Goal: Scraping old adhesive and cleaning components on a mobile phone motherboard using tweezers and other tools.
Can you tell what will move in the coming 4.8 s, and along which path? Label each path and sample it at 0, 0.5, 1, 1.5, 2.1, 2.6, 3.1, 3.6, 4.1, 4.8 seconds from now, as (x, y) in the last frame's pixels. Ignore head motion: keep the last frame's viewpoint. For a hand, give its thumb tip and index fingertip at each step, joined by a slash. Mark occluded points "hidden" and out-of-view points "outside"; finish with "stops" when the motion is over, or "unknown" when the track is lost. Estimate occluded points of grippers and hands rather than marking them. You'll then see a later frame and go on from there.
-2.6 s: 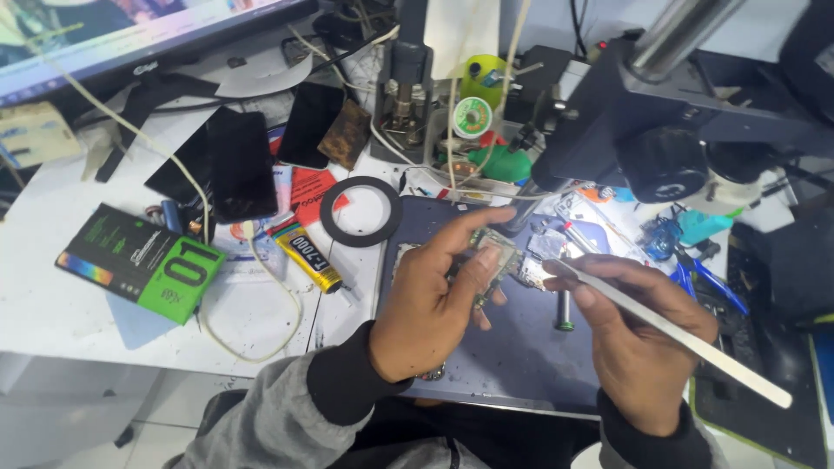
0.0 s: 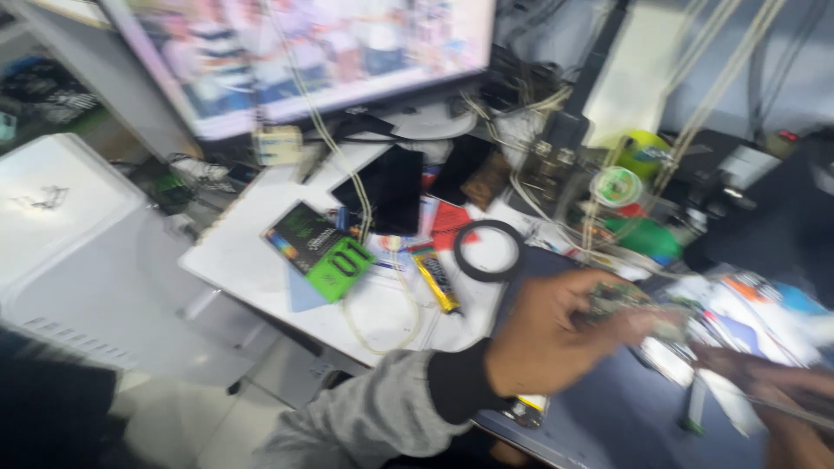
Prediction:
long metal tweezers: (775, 404) outside outside outside outside outside outside outside outside outside
right hand: (777, 372)/(786, 346) (714, 362)/(710, 357) (720, 362)/(716, 357) (715, 363)/(715, 356) (714, 362)/(711, 354) (719, 371)/(717, 353) (723, 368)/(719, 354) (717, 368)/(713, 355) (719, 369)/(717, 356) (715, 366)/(705, 366)

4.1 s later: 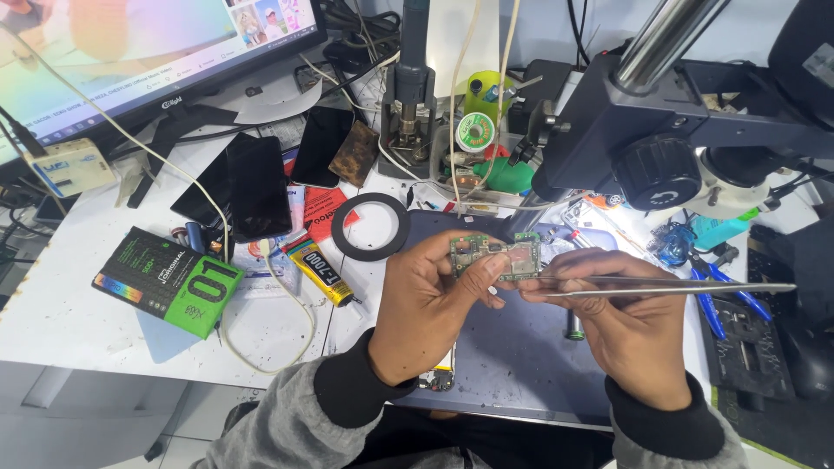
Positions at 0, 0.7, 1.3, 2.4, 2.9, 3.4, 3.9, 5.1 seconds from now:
long metal tweezers: (667, 288) (660, 293) (643, 290) (671, 297) (663, 298) (651, 290) (674, 298) (676, 296)

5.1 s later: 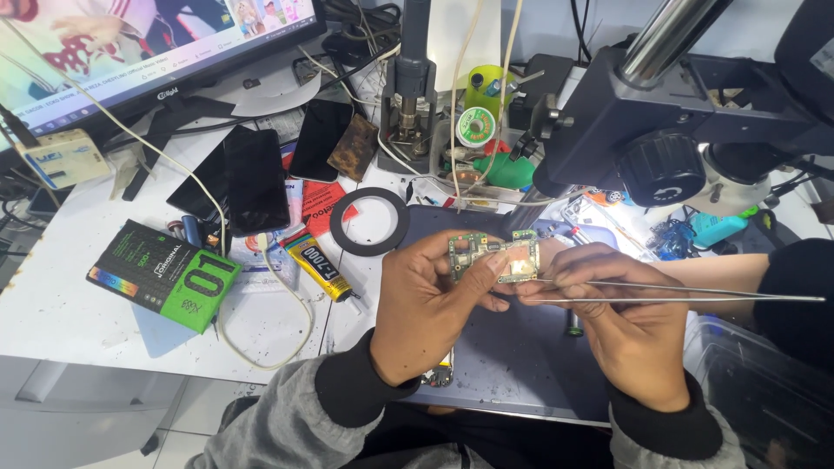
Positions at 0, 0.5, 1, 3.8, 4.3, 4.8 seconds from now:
green phone motherboard: (494, 255) (493, 256) (497, 255) hidden hidden (468, 248)

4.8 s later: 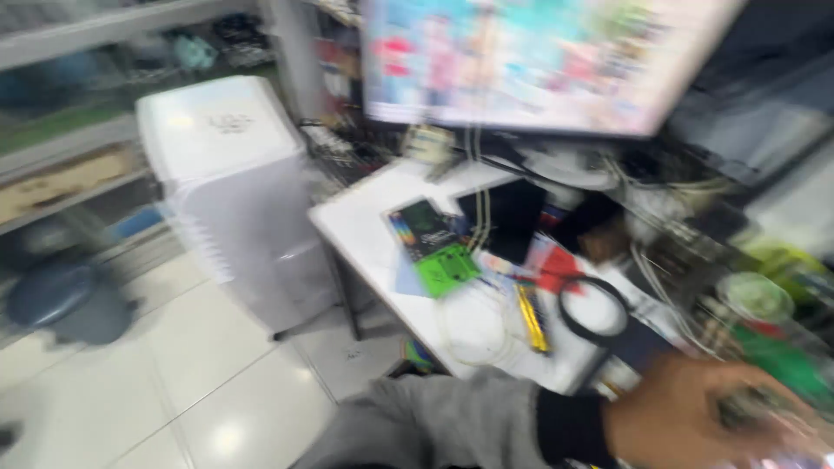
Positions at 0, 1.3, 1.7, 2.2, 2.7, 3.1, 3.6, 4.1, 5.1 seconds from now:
green phone motherboard: (762, 417) (781, 414) (775, 416) (772, 422) (772, 420) (771, 420) (757, 395) (739, 463) (740, 449)
left hand: (788, 440)/(800, 416) (807, 432)/(799, 423) (794, 429)/(792, 421) (791, 437)/(786, 427) (790, 435)/(788, 422) (788, 436)/(788, 423) (786, 410)/(766, 395) outside/(738, 462) (745, 457)/(743, 434)
right hand: (786, 426)/(759, 430) outside outside outside outside outside outside outside outside

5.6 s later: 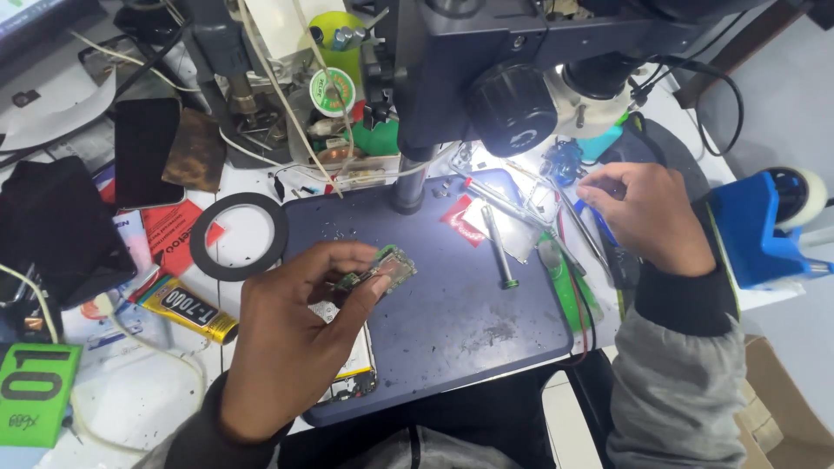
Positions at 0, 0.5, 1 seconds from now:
green phone motherboard: (375, 274) (338, 259) (194, 230)
left hand: (381, 281)/(377, 263) (347, 262)/(337, 237) (205, 236)/(146, 200)
right hand: (584, 187)/(583, 198) (554, 178)/(560, 176) (576, 199)/(580, 183)

